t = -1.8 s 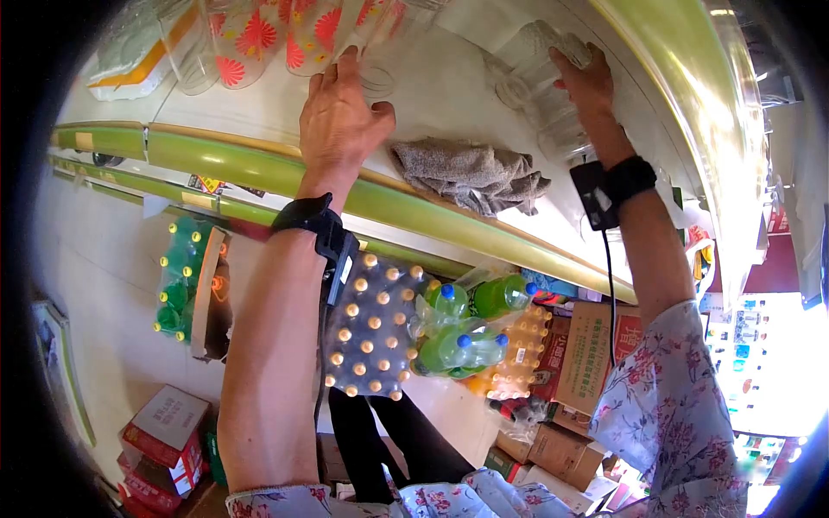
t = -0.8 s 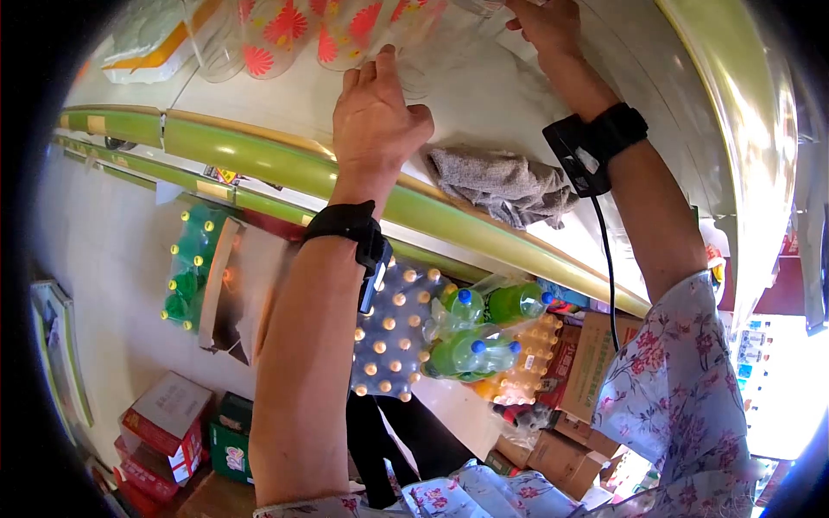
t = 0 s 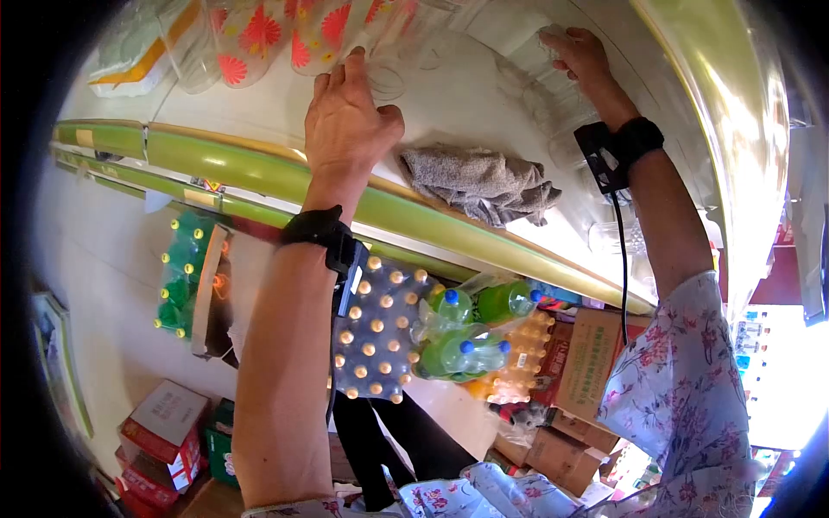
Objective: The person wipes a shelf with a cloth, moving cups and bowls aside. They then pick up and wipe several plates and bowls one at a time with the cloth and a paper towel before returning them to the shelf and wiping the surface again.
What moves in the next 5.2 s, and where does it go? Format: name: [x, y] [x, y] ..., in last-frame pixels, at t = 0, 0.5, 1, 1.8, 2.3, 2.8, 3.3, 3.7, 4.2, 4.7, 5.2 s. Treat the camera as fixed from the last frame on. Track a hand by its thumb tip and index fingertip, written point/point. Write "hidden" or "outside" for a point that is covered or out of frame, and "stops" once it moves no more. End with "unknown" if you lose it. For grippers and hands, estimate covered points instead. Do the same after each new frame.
grey cloth: [479, 184] [479, 184] [479, 184] [461, 181] [491, 177] [488, 165] [460, 158] [437, 152] [462, 149] [489, 147] [490, 135]
clear glass cup: [541, 58] [514, 34] [451, 29] hidden hidden hidden hidden hidden hidden hidden hidden
left hand: [376, 104]/[358, 52] [375, 106]/[360, 53] [375, 105]/[358, 49] [371, 97]/[357, 57] [501, 138]/[497, 126] [521, 136]/[509, 94] [497, 81]/[501, 62] [482, 101]/[499, 78] [489, 66]/[497, 56] [514, 128]/[537, 134] [537, 119]/[533, 101]
right hand: [537, 33]/[560, 31] [520, 8]/[548, 3] outside [506, 158]/[508, 138] [556, 199]/[557, 186] [550, 202]/[560, 188] [546, 208]/[554, 203] [548, 205]/[557, 196] stops

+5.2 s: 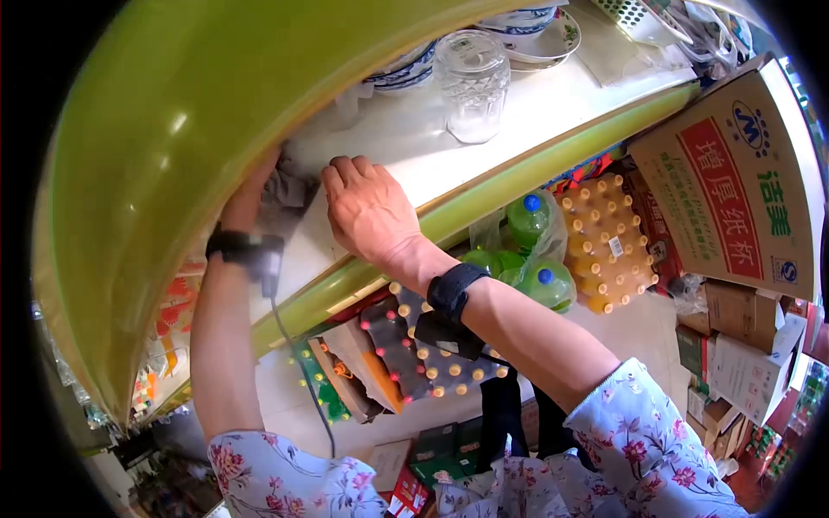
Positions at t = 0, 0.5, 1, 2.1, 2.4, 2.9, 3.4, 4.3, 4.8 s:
grey cloth: [285, 192] [279, 161] [275, 168] [349, 213] [375, 171] [351, 191] [351, 196] [350, 192] [358, 190]
left hand: [274, 151]/[273, 128] [262, 113]/[256, 109] [268, 140]/[266, 115] [342, 240]/[324, 202] [376, 194]/[359, 163] [367, 201]/[336, 166] [317, 206]/[305, 184] [318, 211]/[313, 193] [319, 208]/[309, 186]
right hand: [338, 204]/[334, 184] [340, 208]/[336, 185] [339, 203]/[331, 173] [384, 168]/[378, 133] [379, 171]/[380, 123] [374, 175]/[375, 132] [346, 184]/[321, 157] outside [407, 20]/outside

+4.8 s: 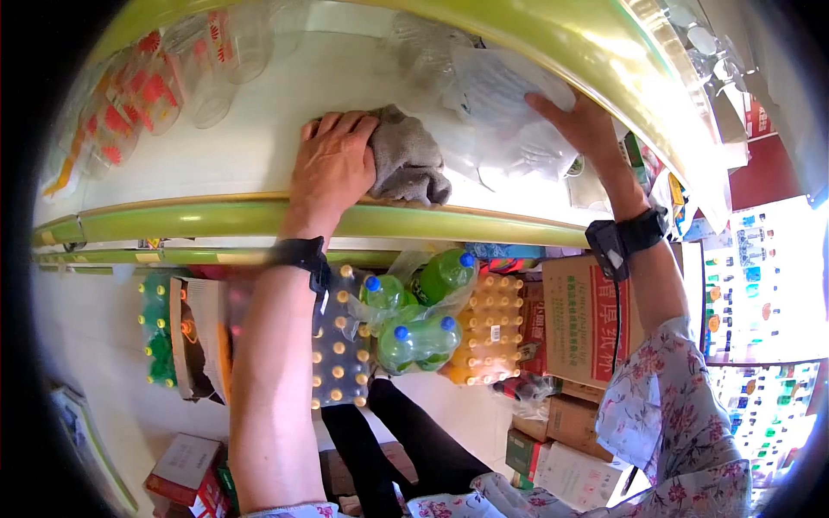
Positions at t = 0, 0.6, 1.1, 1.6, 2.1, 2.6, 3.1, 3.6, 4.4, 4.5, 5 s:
white paper towel: [508, 110] [537, 169] [521, 175] [522, 174] stops
clear glass cup: [425, 62] [425, 62] [419, 86] [341, 79] [265, 81] hidden hidden hidden hidden hidden hidden
left hand: [363, 143]/[370, 121] [355, 139]/[369, 120] [467, 86]/[461, 41] [425, 54]/[402, 1] [297, 62]/[272, 18] [399, 28]/outside [388, 8]/outside outside [395, 3]/outside [388, 2]/outside outside
right hand: [541, 95]/[551, 70] [558, 182]/[561, 167] [523, 177]/[536, 173] [525, 177]/[535, 177] [527, 178]/[538, 174] [526, 177]/[538, 173] [528, 180]/[539, 171] [528, 179]/[537, 174] stops

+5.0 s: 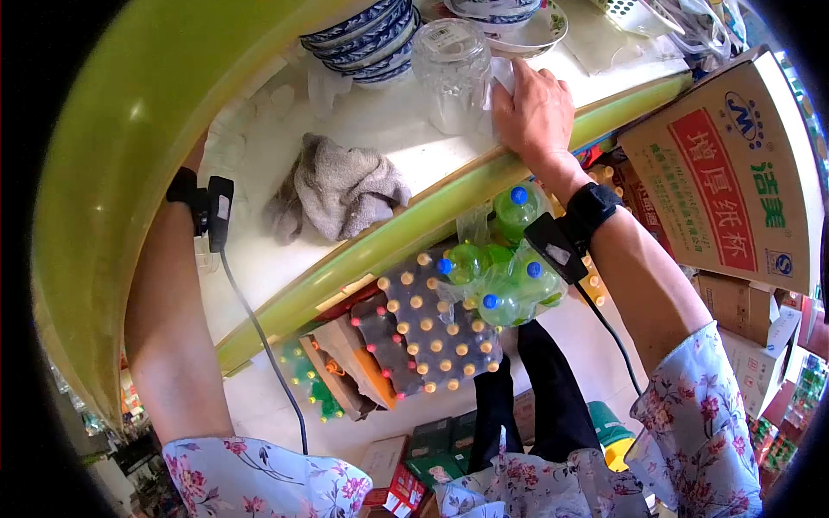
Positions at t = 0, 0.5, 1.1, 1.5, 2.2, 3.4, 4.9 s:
grey cloth: [338, 189] [338, 189] [313, 150] [322, 144] [317, 144] [368, 198] [405, 148]
left hand: [220, 73]/[191, 66] [217, 67]/[185, 74] [261, 108]/[250, 104] [293, 86]/[286, 80] [297, 93]/[283, 77] [362, 156]/[381, 126] [433, 159]/[405, 115]

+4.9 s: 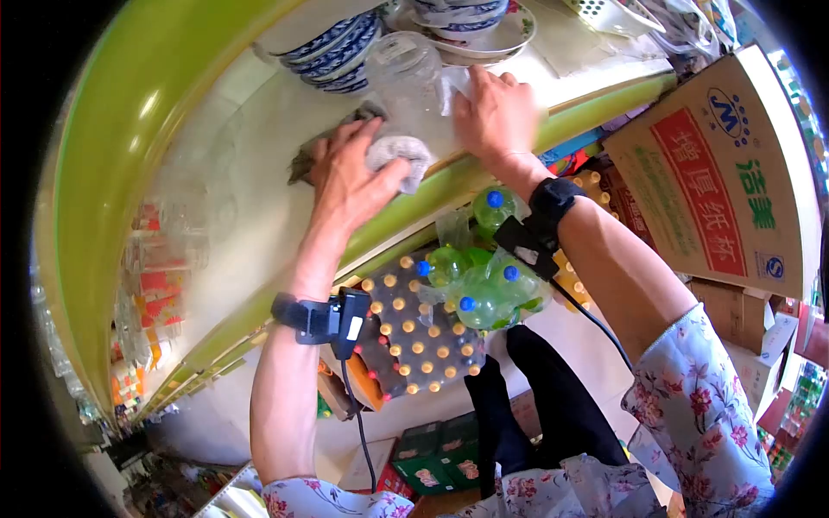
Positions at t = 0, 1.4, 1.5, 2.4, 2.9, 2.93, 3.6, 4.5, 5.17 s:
stack of blue-and-white bowls: [334, 54] [334, 54] [334, 54] [334, 54] [360, 32] [363, 31] [350, 54] [254, 130] [248, 154]
left hand: [397, 162]/[375, 122] [233, 67]/[212, 42] [232, 66]/[209, 48] [254, 64]/[231, 65] [290, 22]/[327, 49] [296, 23]/[331, 46] [304, 60]/[329, 56] [231, 138]/[247, 137] [237, 167]/[222, 151]

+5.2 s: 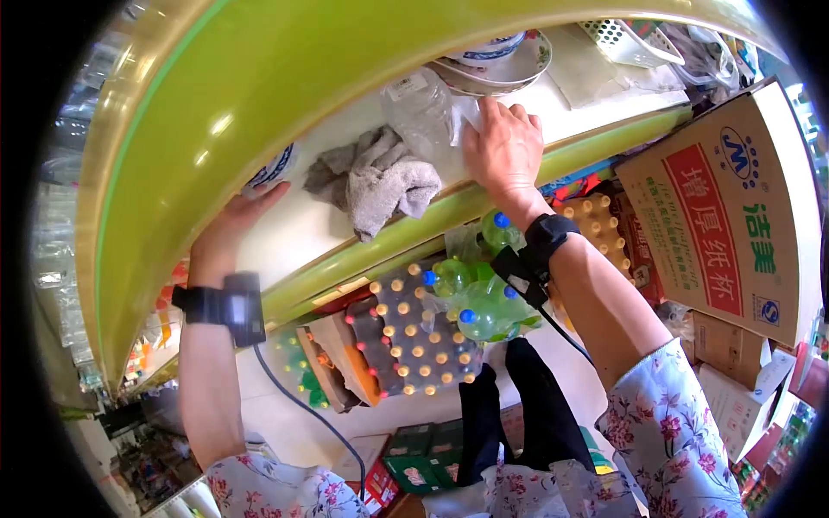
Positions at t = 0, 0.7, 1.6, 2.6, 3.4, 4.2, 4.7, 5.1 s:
grey cloth: [376, 179] [376, 179] [376, 179] [376, 179] [376, 179] [378, 133] [345, 111] [364, 136]
white paper towel: [459, 118] [459, 117] [451, 113] [447, 125] [444, 128] [509, 115] stops
clear textured glass mug: [420, 110] [388, 123] [215, 243] [246, 226] [239, 224] hidden hidden hidden
left hand: [259, 178]/[245, 157] [430, 122]/[377, 98] [237, 239]/[214, 231] [248, 215]/[225, 230] [344, 193]/[315, 187] [385, 76]/[369, 63] [349, 65]/[321, 65] [347, 91]/[331, 67]
right hand: [471, 129]/[483, 112] [469, 123]/[480, 112] [476, 123]/[489, 107] [475, 134]/[481, 111] [480, 134]/[481, 109] [539, 123]/[545, 110] [537, 125]/[546, 112] [539, 123]/[543, 105]

